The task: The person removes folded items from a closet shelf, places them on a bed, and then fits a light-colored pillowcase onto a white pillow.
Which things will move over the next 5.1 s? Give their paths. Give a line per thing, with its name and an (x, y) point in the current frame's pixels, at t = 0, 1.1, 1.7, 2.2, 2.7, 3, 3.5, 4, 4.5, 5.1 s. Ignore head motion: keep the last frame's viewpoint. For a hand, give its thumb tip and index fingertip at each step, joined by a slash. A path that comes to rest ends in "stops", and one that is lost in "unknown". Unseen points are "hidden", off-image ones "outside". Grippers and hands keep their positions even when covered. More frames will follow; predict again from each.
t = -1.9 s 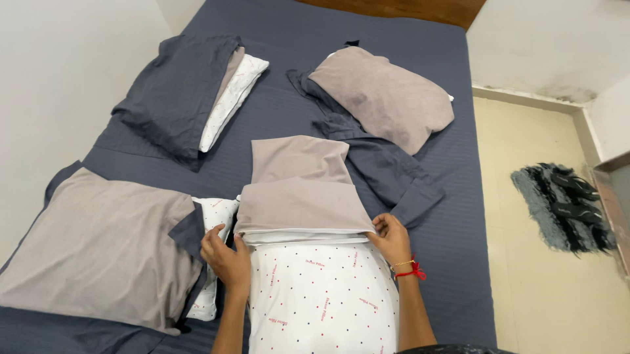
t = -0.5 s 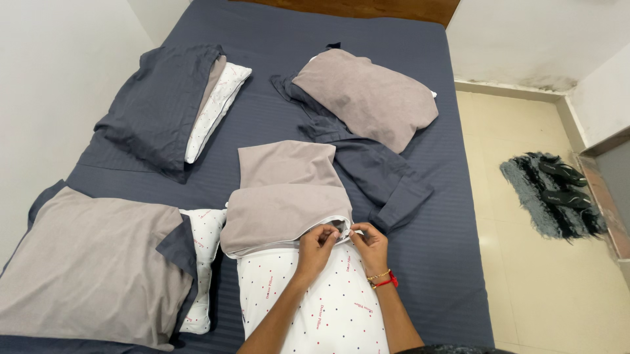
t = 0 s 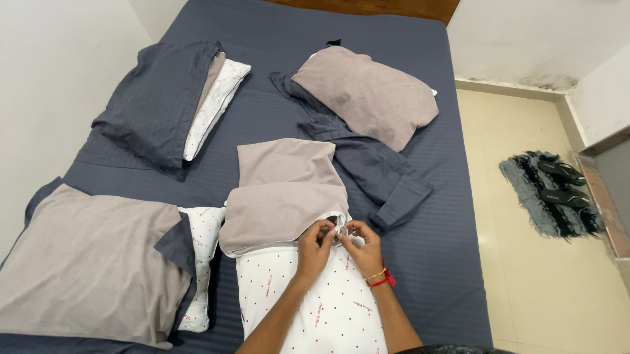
left hand: (334, 231)/(332, 229) (337, 236)/(336, 227) (335, 235)/(335, 228) (342, 231)/(343, 223) (340, 231)/(343, 225) (340, 227)/(342, 224) (344, 232)/(345, 225) (341, 232)/(340, 227) (335, 233)/(336, 228) (295, 238)/(294, 223)
right hand: (341, 237)/(345, 228) (349, 236)/(351, 222) (351, 234)/(355, 222) (349, 233)/(351, 224) (351, 233)/(353, 224) (350, 232)/(349, 229) (345, 234)/(349, 228) (348, 229)/(345, 231) (348, 229)/(343, 232) (345, 224)/(344, 212)

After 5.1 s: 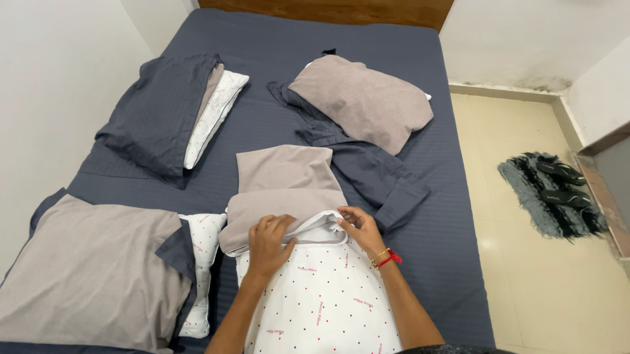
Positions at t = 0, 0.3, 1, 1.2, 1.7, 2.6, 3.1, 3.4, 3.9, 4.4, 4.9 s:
light taupe pillowcase: (285, 197) (290, 193) (294, 186) (279, 140) (281, 162) (267, 152) (276, 150) (274, 151) (273, 156) stops
white dotted pillow: (315, 298) (315, 298) (315, 298) (315, 298) (315, 298) (288, 259) (293, 253) (297, 255) (302, 266) (301, 264) (297, 256)
left hand: (292, 238)/(290, 222) (232, 228)/(232, 216) (231, 176)/(236, 166) (202, 148)/(198, 128) (250, 216)/(245, 209) (253, 182)/(243, 182) (258, 183)/(241, 179) (241, 188)/(229, 185) (253, 208)/(247, 204) (260, 204)/(254, 209) (254, 212)/(244, 210)
right hand: (340, 223)/(339, 212) (354, 212)/(356, 208) (355, 169)/(347, 158) (364, 126)/(357, 111) (338, 203)/(340, 201) (248, 226)/(258, 202) (247, 240)/(261, 215) (261, 217)/(280, 200) (261, 206)/(278, 194) (257, 198)/(267, 180) (268, 191)/(267, 185)

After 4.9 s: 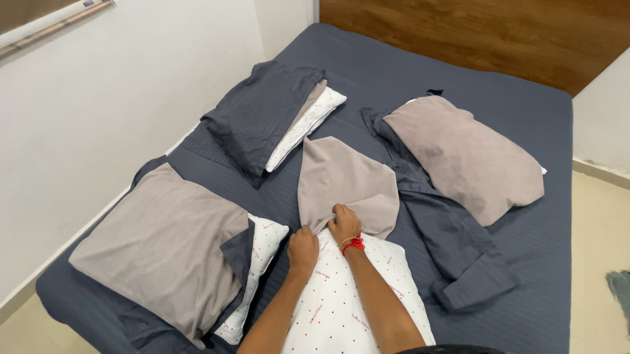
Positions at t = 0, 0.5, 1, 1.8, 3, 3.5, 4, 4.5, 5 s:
light taupe pillowcase: (345, 188) (346, 187) (337, 188) (335, 191) (336, 202) (337, 203) (335, 206) (345, 213) (357, 202)
white dotted pillow: (354, 293) (354, 293) (354, 293) (354, 293) (354, 293) (354, 293) (354, 293) (354, 293) (369, 307)
left hand: (317, 235)/(309, 231) (308, 236)/(310, 232) (296, 250)/(293, 243) (294, 240)/(292, 237) (351, 248)/(351, 242) (353, 247)/(348, 240) (369, 253)/(362, 241) (357, 248)/(361, 238) (311, 250)/(307, 242)
right hand: (333, 219)/(334, 212) (338, 219)/(338, 208) (375, 225)/(383, 224) (385, 219)/(388, 216) (386, 243)/(393, 245) (387, 247)/(386, 246) (385, 245)/(389, 247) (401, 283)/(406, 274) (371, 271)/(371, 258)

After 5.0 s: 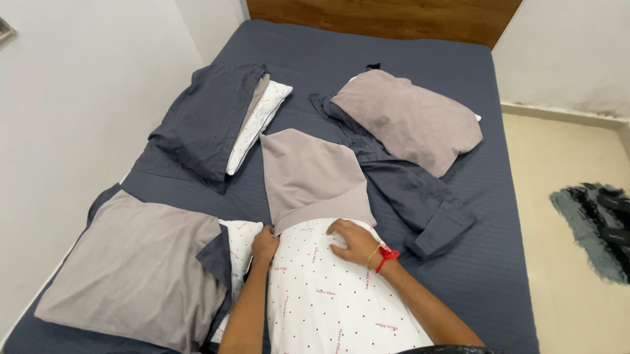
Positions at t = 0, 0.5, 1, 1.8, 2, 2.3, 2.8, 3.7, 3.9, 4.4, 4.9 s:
light taupe pillowcase: (315, 181) (312, 175) (307, 177) (295, 179) (297, 178) (299, 183) (310, 186) (307, 188) (311, 194) (315, 202) (313, 204)
white dotted pillow: (335, 281) (342, 273) (339, 273) (321, 274) (323, 272) (322, 272) (326, 274) (329, 270) (325, 274) (324, 278) (327, 279)
left hand: (277, 236)/(272, 229) (274, 236)/(270, 229) (275, 237)/(270, 228) (267, 241)/(261, 231) (271, 236)/(264, 228) (272, 246)/(271, 243) (261, 237)/(258, 228) (265, 259)/(260, 251) (258, 264)/(254, 253) (261, 255)/(261, 245) (274, 272)/(269, 259)
right hand: (333, 247)/(331, 234) (272, 288)/(283, 261) (283, 264)/(283, 248) (360, 219)/(362, 210) (358, 222)/(361, 215) (358, 229)/(358, 220) (366, 223)/(365, 219) (364, 236)/(364, 221) (380, 249)/(382, 230) (382, 240)/(380, 232) (371, 255)/(371, 240)

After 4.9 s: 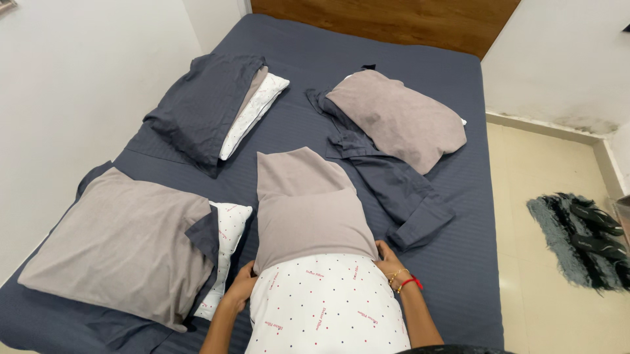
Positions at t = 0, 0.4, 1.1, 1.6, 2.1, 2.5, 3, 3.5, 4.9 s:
light taupe pillowcase: (311, 209) (310, 205) (308, 210) (310, 215) (313, 222) (310, 223) (311, 227) (313, 237) (314, 236)
left hand: (270, 275)/(265, 262) (253, 255)/(258, 239) (276, 249)/(272, 233) (271, 258)/(271, 260) (262, 258)/(262, 259) (280, 248)/(278, 240) (269, 252)/(267, 254) (261, 267)/(260, 278) (272, 260)/(264, 244)
right hand: (367, 262)/(367, 246) (374, 250)/(370, 239) (344, 242)/(342, 229) (354, 251)/(356, 250) (372, 246)/(377, 257) (347, 247)/(347, 240) (362, 246)/(363, 248) (371, 254)/(381, 268) (361, 255)/(365, 248)

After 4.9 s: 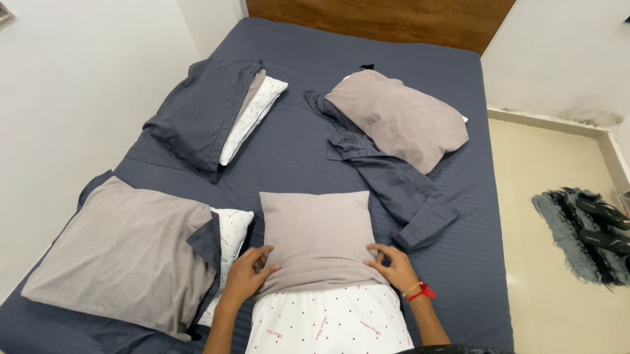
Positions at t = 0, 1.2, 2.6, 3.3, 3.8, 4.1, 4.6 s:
light taupe pillowcase: (319, 242) (322, 251) (319, 253) (313, 249) (312, 243) (318, 249) (307, 249)
left hand: (277, 267)/(269, 251) (277, 273)/(278, 277) (267, 278)/(262, 290) (269, 266)/(264, 271) (277, 272)/(271, 272) (268, 281)/(264, 290) (258, 281)/(257, 284)
right hand: (367, 261)/(371, 254) (372, 266)/(374, 273) (377, 269)/(379, 277) (361, 265)/(361, 256) (360, 265)/(363, 262) (371, 264)/(375, 273) (362, 254)/(362, 256)

